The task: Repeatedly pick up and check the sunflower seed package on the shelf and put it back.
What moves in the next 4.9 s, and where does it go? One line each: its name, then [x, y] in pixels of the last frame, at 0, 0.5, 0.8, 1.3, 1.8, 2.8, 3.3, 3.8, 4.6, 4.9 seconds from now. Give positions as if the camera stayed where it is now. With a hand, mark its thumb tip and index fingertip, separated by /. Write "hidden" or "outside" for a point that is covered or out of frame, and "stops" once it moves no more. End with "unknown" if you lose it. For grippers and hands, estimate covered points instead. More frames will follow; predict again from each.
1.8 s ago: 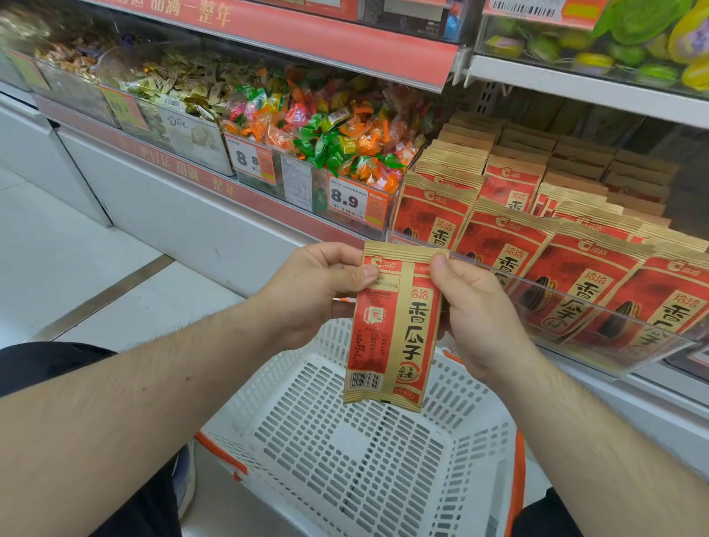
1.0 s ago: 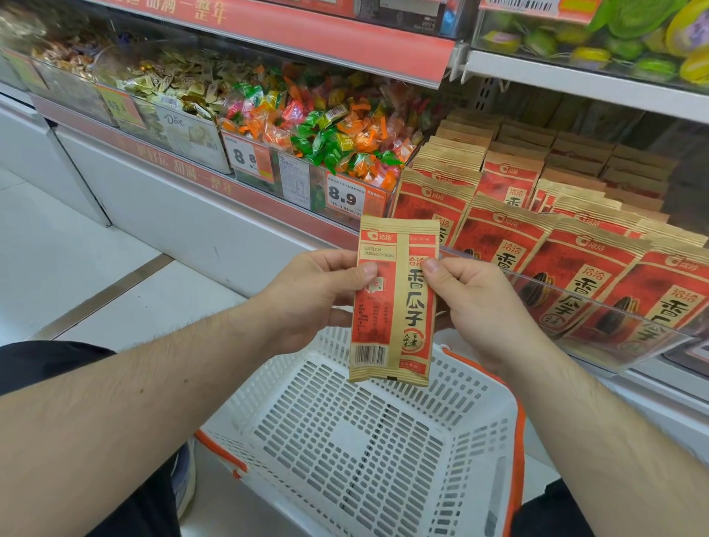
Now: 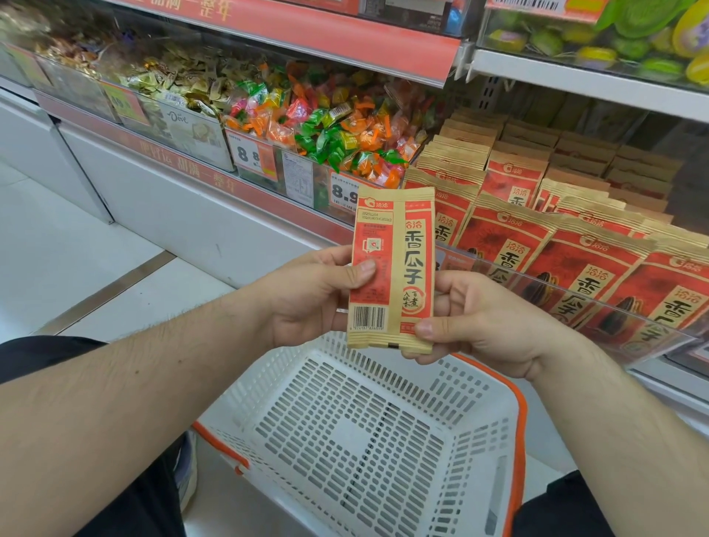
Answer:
red and tan sunflower seed packet: [392, 270] [385, 272] [362, 294] [382, 333] [387, 340] [370, 297] [378, 295] [391, 290] [618, 122] [624, 105]
left hand: [377, 269]/[395, 262] [380, 281]/[382, 261] [386, 289]/[381, 277] [394, 307]/[401, 283] [398, 308]/[406, 317] [361, 264]/[374, 270] [351, 276]/[394, 259] [375, 249]/[395, 258] [472, 116]/[484, 127] [522, 215]/[519, 204]
right hand: [415, 337]/[394, 303] [399, 338]/[391, 294] [360, 347]/[367, 320] [398, 292]/[401, 316] [397, 289]/[397, 311] [385, 340]/[400, 357] [368, 329]/[369, 305] [412, 272]/[407, 270] [659, 126]/[654, 119] [646, 96]/[636, 95]

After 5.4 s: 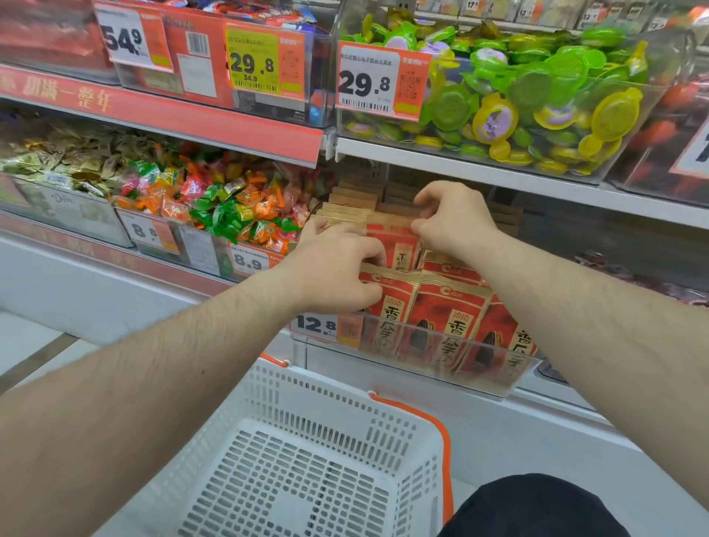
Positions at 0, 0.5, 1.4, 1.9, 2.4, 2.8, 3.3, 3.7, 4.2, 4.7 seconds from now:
red and tan sunflower seed packet: hidden hidden [395, 233] [413, 201] [280, 370] [276, 395] [283, 388] [295, 368] [287, 335] [277, 339]
left hand: [381, 282]/[382, 269] [374, 282]/[385, 253] [373, 294]/[383, 253] [362, 247]/[344, 231] [276, 299]/[294, 313] [252, 324]/[285, 328] [252, 317]/[288, 319] [274, 340]/[294, 343] [271, 353]/[290, 335] [268, 348]/[272, 324]
right hand: [417, 219]/[411, 204] [406, 227]/[396, 224] [407, 207]/[408, 216] [464, 194]/[448, 205] [300, 314]/[309, 331] [315, 310]/[304, 340] [302, 329]/[292, 359] [315, 326]/[302, 346] [300, 349]/[301, 357] [290, 406]/[290, 346]

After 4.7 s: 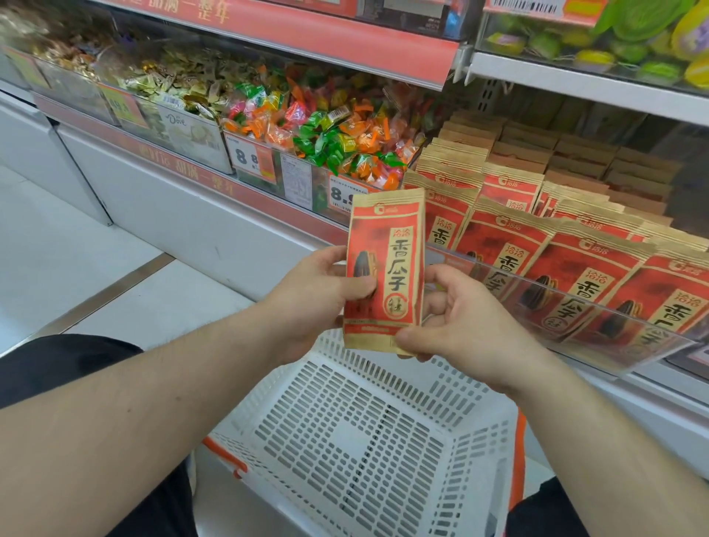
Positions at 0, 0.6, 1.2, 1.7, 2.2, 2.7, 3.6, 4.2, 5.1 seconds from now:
red and tan sunflower seed packet: [384, 271] [388, 340] [386, 327] [367, 291] [370, 293] [373, 308] [381, 312] [390, 284] [375, 315]
left hand: [375, 280]/[378, 257] [411, 302]/[419, 312] [395, 269]/[402, 301] [350, 234]/[364, 269] [357, 243]/[375, 267] [351, 241]/[384, 260] [355, 244]/[393, 266] [377, 275]/[393, 263] [394, 307]/[386, 290]
right hand: [395, 339]/[398, 281] [407, 292]/[407, 316] [404, 290]/[405, 310] [396, 337]/[405, 359] [395, 299]/[397, 299] [377, 324]/[376, 316] [400, 302]/[407, 330] [404, 352]/[392, 315] [373, 355]/[387, 347]

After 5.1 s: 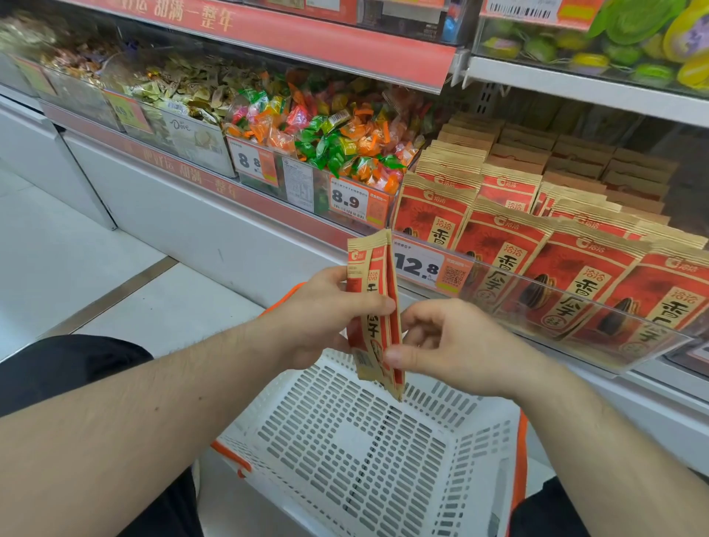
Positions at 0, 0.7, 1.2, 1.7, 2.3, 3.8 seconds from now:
red and tan sunflower seed packet: [376, 313] [398, 355] [387, 320] [381, 304] [372, 282] [578, 132]
left hand: [395, 306]/[387, 290] [403, 324]/[420, 323] [384, 289]/[393, 301] [369, 274]/[376, 280] [415, 313]/[377, 244] [486, 162]/[446, 123]
right hand: [374, 353]/[388, 345] [404, 304]/[405, 327] [396, 322]/[416, 342] [403, 350]/[422, 367] [391, 315]/[407, 331] [666, 125]/[661, 124]

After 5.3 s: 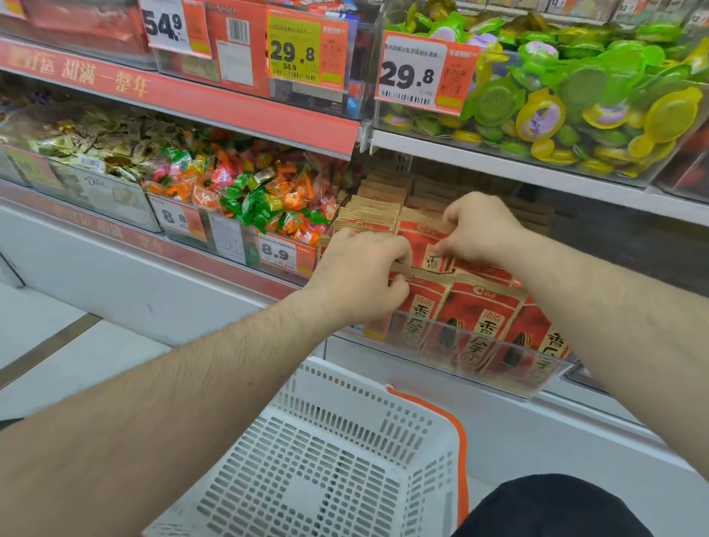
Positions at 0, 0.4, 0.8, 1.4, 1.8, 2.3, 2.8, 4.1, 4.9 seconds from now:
red and tan sunflower seed packet: [424, 244] [423, 250] hidden hidden hidden [412, 258] stops
red and tan sunflower seed packet: hidden hidden hidden [480, 179] [344, 334] [306, 395] [311, 379] [315, 335] [314, 394]
left hand: [403, 271]/[403, 269] [394, 285]/[397, 276] [387, 293]/[397, 264] [420, 285]/[420, 239] [339, 253]/[345, 260] [280, 309]/[316, 324] [276, 296]/[315, 310] [307, 347]/[311, 314] [346, 386]/[338, 350]
right hand: [428, 249]/[444, 244] [432, 245]/[437, 247] [418, 256]/[426, 265] [552, 150]/[544, 167] [367, 265]/[369, 282] [338, 312]/[327, 340] [331, 334]/[321, 355] [333, 409]/[324, 348] [337, 346]/[336, 361]

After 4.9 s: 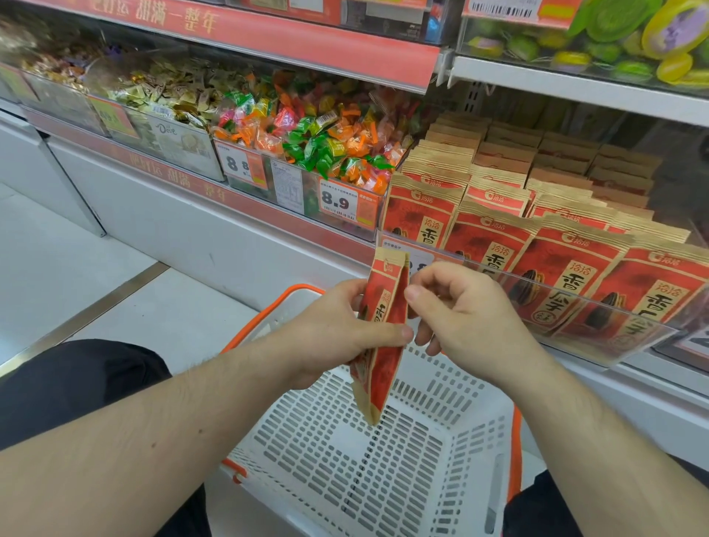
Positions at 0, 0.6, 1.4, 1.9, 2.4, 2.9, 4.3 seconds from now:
red and tan sunflower seed packet: [381, 334] [395, 345] [374, 300] [362, 283] [387, 306] [395, 314] [390, 322]
left hand: [414, 329]/[404, 295] [425, 316]/[424, 336] [376, 269]/[375, 291] [369, 254]/[399, 267] [362, 259]/[396, 262] [385, 288]/[407, 280] [369, 311]/[381, 290]
right hand: [408, 287]/[406, 302] [410, 285]/[413, 310] [393, 340]/[411, 368] [389, 301]/[383, 296] [418, 264]/[407, 284] [433, 263]/[420, 285] [397, 364]/[406, 324]

